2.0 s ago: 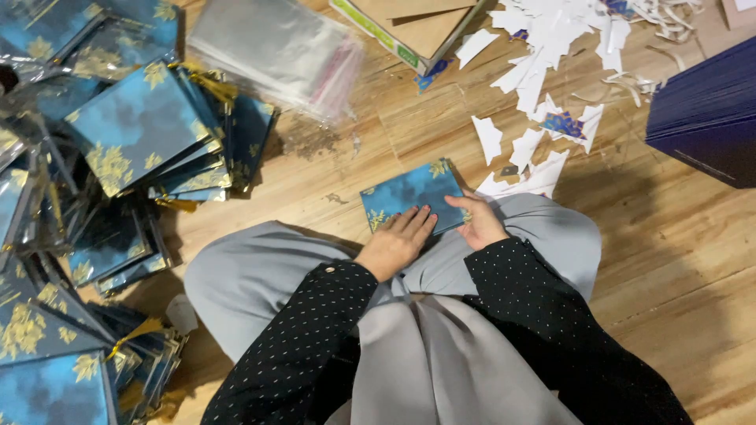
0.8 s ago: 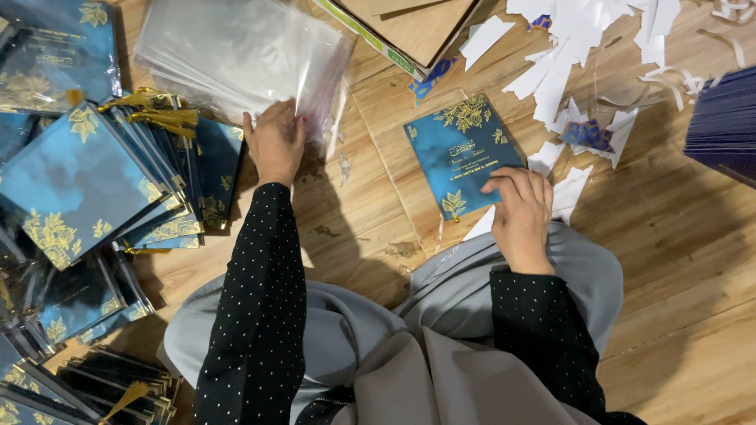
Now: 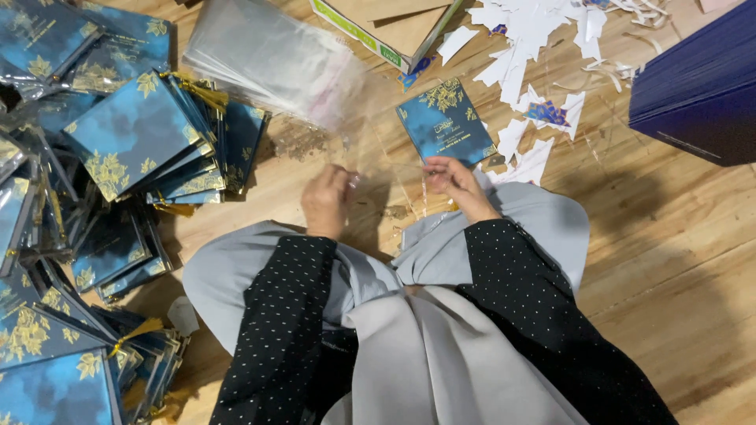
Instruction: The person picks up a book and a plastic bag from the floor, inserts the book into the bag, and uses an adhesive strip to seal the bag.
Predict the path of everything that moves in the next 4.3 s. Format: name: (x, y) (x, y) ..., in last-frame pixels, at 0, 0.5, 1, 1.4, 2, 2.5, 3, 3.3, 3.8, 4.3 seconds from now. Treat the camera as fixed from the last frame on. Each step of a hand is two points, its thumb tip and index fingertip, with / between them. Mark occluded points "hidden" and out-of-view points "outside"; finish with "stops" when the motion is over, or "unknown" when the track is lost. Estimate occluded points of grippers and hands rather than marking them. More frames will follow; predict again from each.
blue book with gold floral cover: (445, 125) (445, 125) (445, 125) (445, 125) (445, 125) (445, 125) (445, 125) (445, 125) (450, 137) (459, 138)
clear plastic bag: (380, 177) (398, 185) (395, 179) (379, 175) (359, 192) (360, 171) (326, 187) (317, 181) stops
left hand: (353, 179)/(349, 182) (380, 196)/(370, 178) (363, 183)/(337, 171) (329, 172)/(323, 173) (385, 200)/(392, 146) (355, 150)/(345, 160) (340, 197)/(337, 188) (384, 221)/(363, 202) (401, 186)/(401, 179) (444, 171)/(425, 167)
right hand: (433, 176)/(428, 159) (438, 183)/(436, 183) (450, 184)/(453, 178) (447, 176)/(448, 178) (420, 196)/(412, 192) (412, 166)/(394, 159) (393, 203)/(393, 206) (401, 210)/(384, 199) (452, 170)/(496, 134) (479, 167)/(502, 151)

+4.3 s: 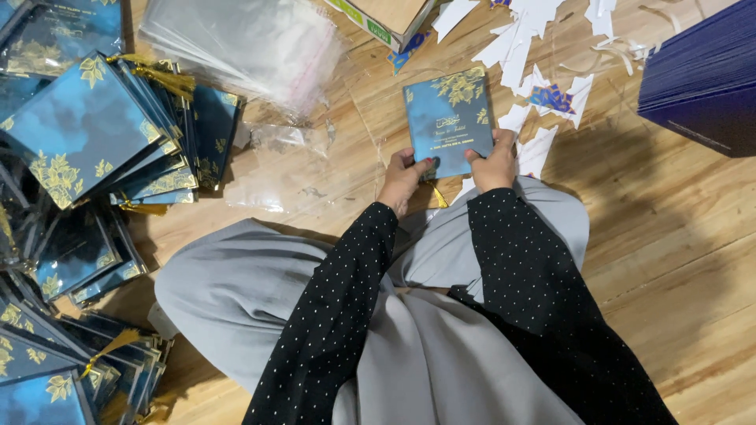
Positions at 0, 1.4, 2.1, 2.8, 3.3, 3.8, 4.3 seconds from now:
blue book with gold floral cover: (450, 123) (423, 183) (453, 161) (429, 196) (431, 199) (460, 162) (448, 172)
clear plastic bag: (298, 171) (298, 171) (294, 170) (294, 175) (291, 175) (306, 158) (304, 159)
left hand: (433, 158)/(413, 151) (384, 152)/(385, 141) (369, 180)/(350, 172) (350, 190)/(344, 188) (366, 205)/(342, 184) (360, 192)/(351, 190) (352, 187)/(348, 189)
right hand: (470, 152)/(495, 135) (460, 178)/(451, 163) (506, 159)/(491, 141) (471, 173)/(462, 167) (470, 174)/(462, 166) (509, 153)/(499, 139) (496, 160)/(486, 146)

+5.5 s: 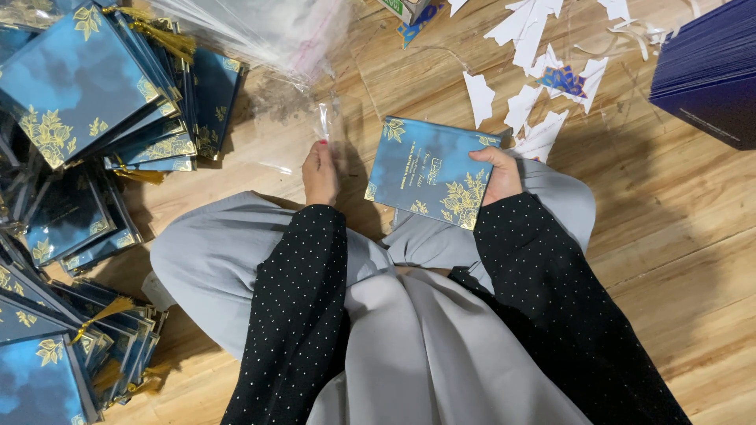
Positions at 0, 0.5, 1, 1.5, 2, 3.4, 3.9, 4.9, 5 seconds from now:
blue book with gold floral cover: (432, 171) (432, 172) (430, 188) (415, 186) (424, 169) (442, 153) (454, 150) stops
clear plastic bag: (293, 130) (292, 147) (306, 142) (300, 145) (295, 148) (296, 108) hidden hidden hidden
left hand: (325, 141)/(340, 152) (342, 155)/(327, 139) (343, 159)/(345, 156) (346, 173)/(351, 155) (342, 172)/(350, 158) (348, 117)/(340, 121) outside outside outside
right hand: (471, 151)/(462, 145) (471, 152)/(463, 144) (469, 165)/(462, 158) (456, 167)/(446, 165) (462, 156)/(454, 150) (484, 155)/(472, 138) (498, 157)/(488, 139) (491, 148)/(482, 133) (492, 146)/(483, 131)

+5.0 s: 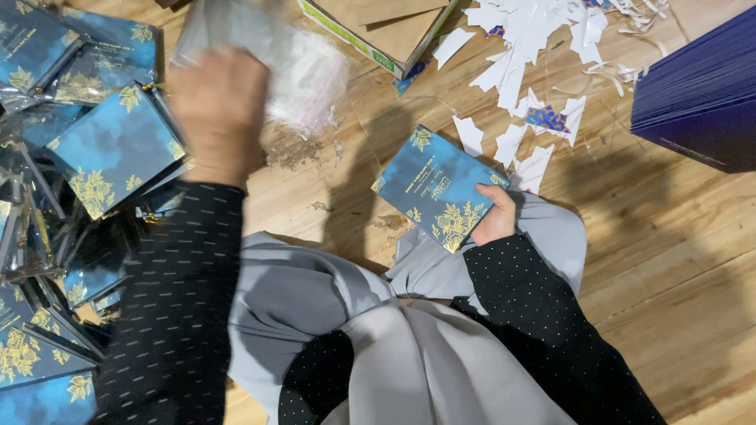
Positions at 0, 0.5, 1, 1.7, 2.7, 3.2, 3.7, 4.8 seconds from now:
blue book with gold floral cover: (441, 188) (440, 185) (447, 171) (447, 173) (438, 180) (444, 176) (449, 177) (416, 199)
clear plastic bag: hidden (301, 147) (293, 145) (279, 101) (295, 134) (316, 132) (316, 134) (304, 163)
left hand: (236, 59)/(246, 75) (352, 161)/(353, 159) (352, 165)/(354, 163) (286, 112)/(279, 100) (318, 181)/(314, 176) (371, 153)/(362, 141) (380, 143)/(374, 129) (366, 157)/(364, 155)
right hand: (477, 183)/(468, 169) (477, 182)/(469, 168) (486, 176)/(480, 161) (490, 182)/(478, 164) (481, 182)/(473, 167) (479, 187)/(473, 167) (476, 189)/(473, 170) (444, 186)/(439, 179)

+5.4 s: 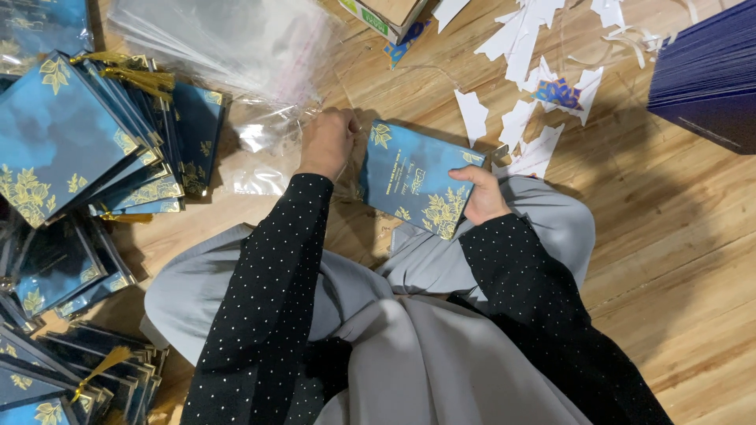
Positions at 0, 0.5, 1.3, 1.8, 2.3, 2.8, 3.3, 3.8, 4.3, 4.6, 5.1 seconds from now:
blue book with gold floral cover: (421, 178) (435, 163) (423, 169) (419, 179) (414, 183) (409, 190) (407, 195) (408, 195) (407, 192) (406, 187) (403, 174)
clear plastic bag: (281, 151) (275, 147) (278, 144) (283, 144) (283, 149) (272, 164) (267, 167) (272, 161) (285, 155) (298, 145) (300, 130)
left hand: (348, 139)/(352, 135) (344, 129)/(347, 124) (352, 125)/(353, 123) (358, 125)/(356, 117) (361, 134)/(358, 130) (354, 145)/(355, 148) (351, 143)/(353, 148) (367, 145)/(365, 143) (385, 142)/(389, 139) (371, 136)/(381, 102) (320, 181)/(295, 179)
right hand: (453, 174)/(445, 161) (472, 169)/(463, 152) (460, 168)/(451, 152) (450, 176)/(441, 163) (446, 174)/(435, 165) (440, 177)/(432, 168) (441, 180)/(431, 170) (444, 182)/(432, 172) (442, 179)/(431, 169) (437, 172)/(425, 165) (435, 162)/(426, 158)

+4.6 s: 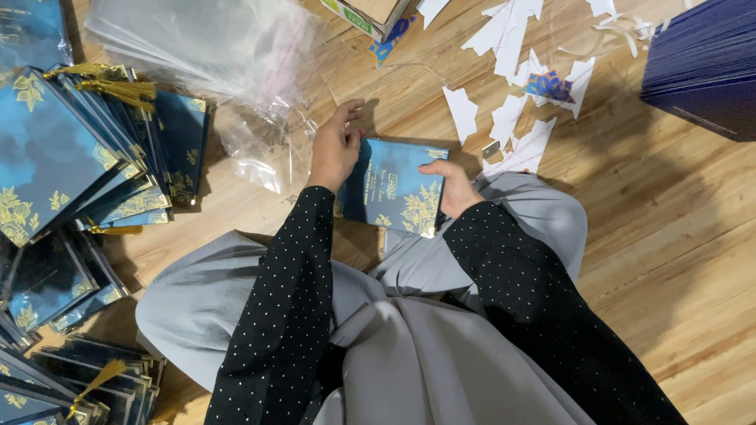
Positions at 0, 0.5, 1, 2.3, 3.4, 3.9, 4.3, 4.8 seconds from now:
blue book with gold floral cover: (391, 185) (388, 171) (382, 164) (378, 147) (373, 146) (369, 146) (375, 146) (363, 134)
clear plastic bag: (278, 148) (280, 131) (274, 132) (262, 116) (261, 106) (258, 104) (281, 87) (278, 73)
left hand: (353, 135)/(362, 99) (304, 182)/(279, 180) (327, 192)/(310, 187) (314, 116)/(315, 82) (331, 92)/(330, 91) (349, 100)/(346, 100) (364, 89)/(362, 86) (273, 116)/(257, 115)
right hand: (422, 169)/(410, 162) (420, 159)/(411, 154) (407, 152)/(419, 142) (411, 147)/(438, 125) (416, 136)/(424, 122) (411, 135)/(417, 120) (409, 150)/(414, 142) (400, 157)/(413, 144)

